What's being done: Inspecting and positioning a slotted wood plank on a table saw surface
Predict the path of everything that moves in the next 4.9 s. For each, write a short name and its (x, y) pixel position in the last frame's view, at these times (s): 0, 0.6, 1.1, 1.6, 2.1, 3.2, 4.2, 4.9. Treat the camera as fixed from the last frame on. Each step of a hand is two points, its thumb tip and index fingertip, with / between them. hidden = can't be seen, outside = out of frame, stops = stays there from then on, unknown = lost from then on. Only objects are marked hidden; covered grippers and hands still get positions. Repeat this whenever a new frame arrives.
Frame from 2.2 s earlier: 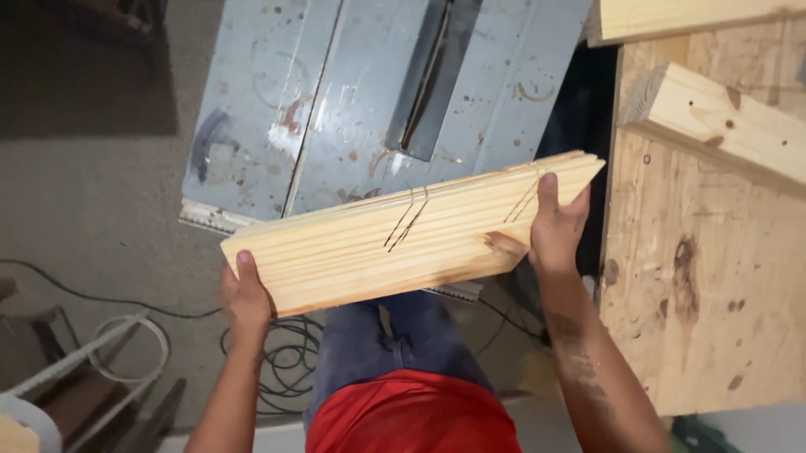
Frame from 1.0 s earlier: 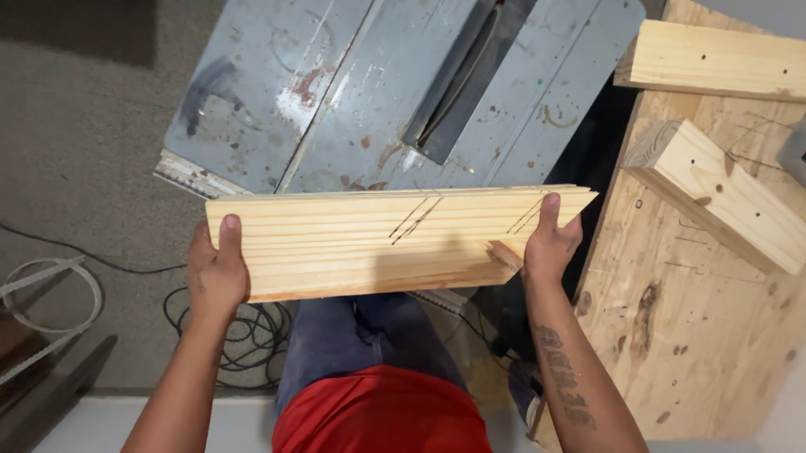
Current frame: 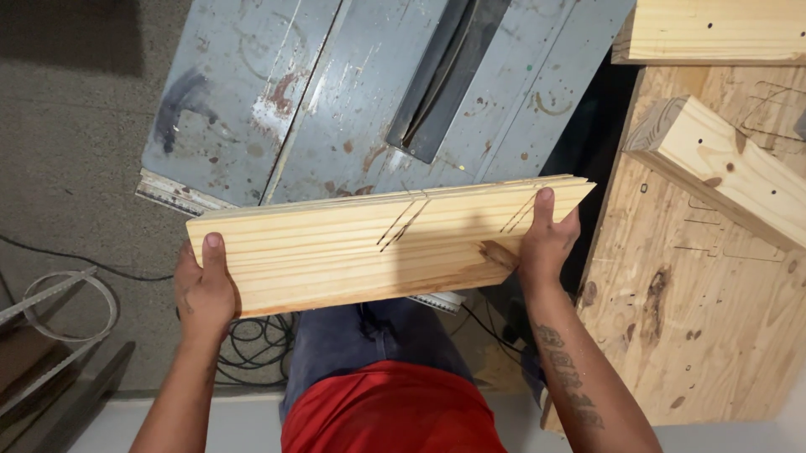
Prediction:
left hand: (209, 231)/(214, 237) (211, 232)/(218, 238) (215, 231)/(217, 232) (220, 228)/(222, 229) (216, 231)/(218, 233) (214, 229)/(214, 228) (203, 233)/(213, 238) (204, 250)/(203, 233)
right hand: (541, 182)/(555, 181) (546, 187)/(562, 182) (538, 182)/(568, 180) (534, 182)/(563, 178) (533, 185)/(562, 181) (537, 185)/(560, 181) (537, 183)/(566, 182) (559, 205)/(563, 194)

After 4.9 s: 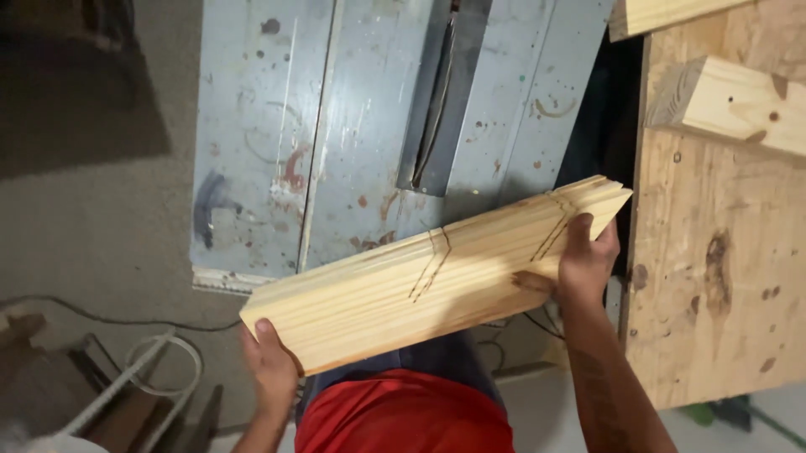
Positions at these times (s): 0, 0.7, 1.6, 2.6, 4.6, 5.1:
slotted pine plank stack: (426, 279) (426, 273) (434, 260) (444, 258) (439, 256) (430, 273)
left hand: (260, 323)/(256, 304) (256, 324)/(250, 309) (287, 331)/(281, 316) (292, 356)/(283, 336) unknown
right hand: (585, 214)/(588, 197) (569, 233)/(559, 226) (549, 217)/(552, 202) (553, 241)/(573, 214) (531, 246)/(539, 218) (537, 275)/(549, 254)

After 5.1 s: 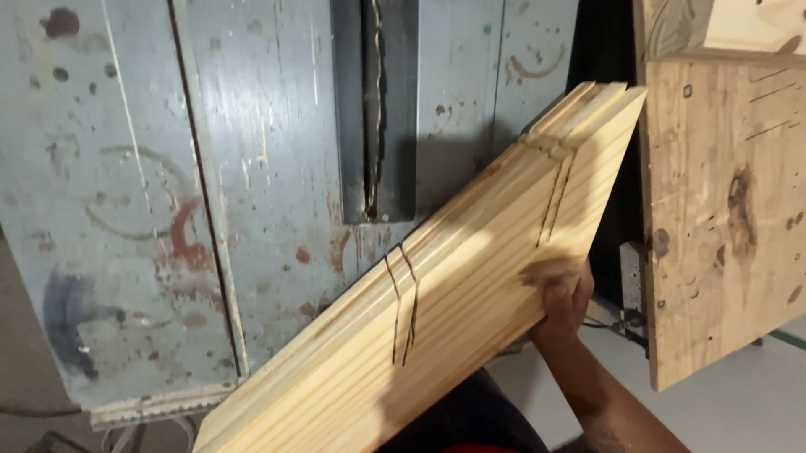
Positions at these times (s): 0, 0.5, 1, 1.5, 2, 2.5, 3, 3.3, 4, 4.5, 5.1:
slotted pine plank stack: (426, 308) (423, 301) (383, 287) (385, 272) (384, 264) (385, 240) (391, 231) (391, 227) (392, 217) (393, 207) (392, 199)
right hand: (560, 284)/(569, 253) (551, 294)/(555, 264) (540, 243)/(544, 202) (538, 230)/(543, 201) (543, 215)/(541, 176) (549, 187)/(547, 152) (552, 176)/(553, 148) (549, 173)/(550, 138) (555, 163)/(559, 134) (556, 154)/(563, 127) (560, 147)/(563, 124)

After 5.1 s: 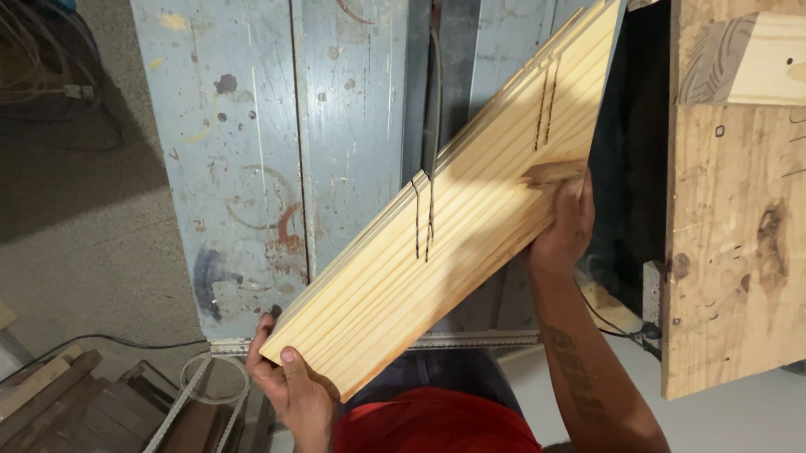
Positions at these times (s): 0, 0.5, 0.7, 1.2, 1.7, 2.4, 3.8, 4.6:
slotted pine plank stack: (433, 219) (434, 216) (433, 216) (431, 218) (427, 269) (435, 264) (442, 228) (445, 215)
left hand: (284, 353)/(265, 334) (286, 352)/(266, 333) (285, 352)/(266, 333) (286, 354)/(266, 334) (286, 386)/(269, 365) (287, 376)/(269, 354) (285, 347)/(267, 330) (284, 337)/(267, 321)
right hand: (573, 189)/(584, 164) (574, 183)/(582, 159) (575, 182)/(574, 148) (573, 184)/(568, 154) (559, 240)/(571, 217) (571, 241)/(574, 212) (584, 200)/(585, 174) (589, 183)/(591, 157)

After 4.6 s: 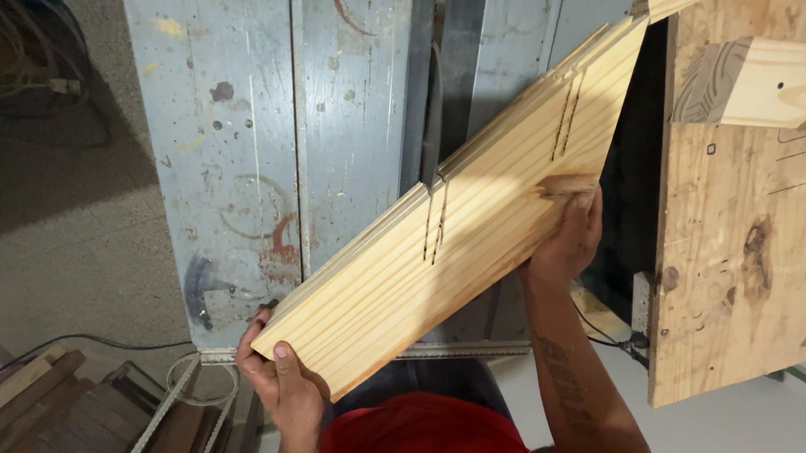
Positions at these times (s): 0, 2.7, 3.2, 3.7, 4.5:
slotted pine plank stack: (443, 226) (456, 452) (448, 412) outside (401, 359)
left hand: (278, 347)/(260, 329) outside unknown
right hand: (588, 199)/(589, 172) (571, 362)/(548, 315) (578, 372)/(557, 318) outside/(592, 434) (524, 323)/(521, 342)

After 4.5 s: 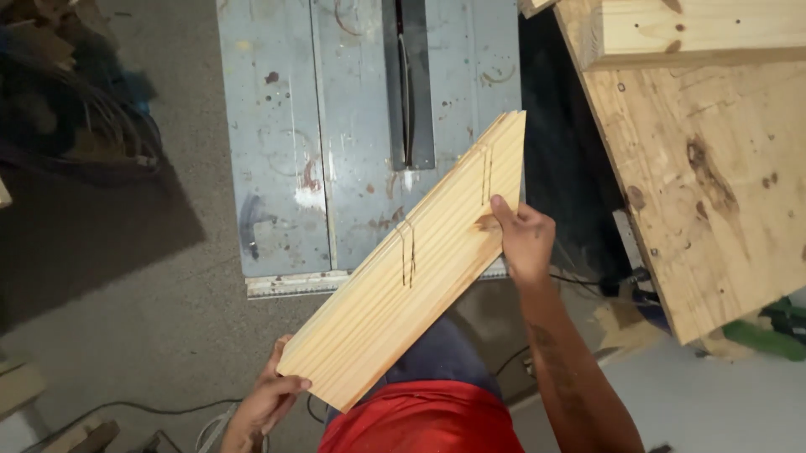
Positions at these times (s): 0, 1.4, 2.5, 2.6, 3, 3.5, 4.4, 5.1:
slotted pine plank stack: (409, 267) (409, 226) (412, 218) (412, 241) (418, 297) (798, 392) (314, 281) (294, 143)
left hand: (307, 378)/(299, 342) (288, 294)/(284, 282) (318, 308)/(298, 290) (316, 334)/(303, 314) (339, 386)/(309, 351) (333, 390)/(293, 328) (169, 283)/(193, 266) (203, 54)/(209, 66)
right hand: (496, 198)/(501, 223) (503, 168)/(500, 156) (511, 113)/(527, 91) (519, 139)/(534, 117) (421, 357)/(416, 349) (661, 451)/(782, 428) (410, 330)/(411, 335) (402, 241)/(435, 219)

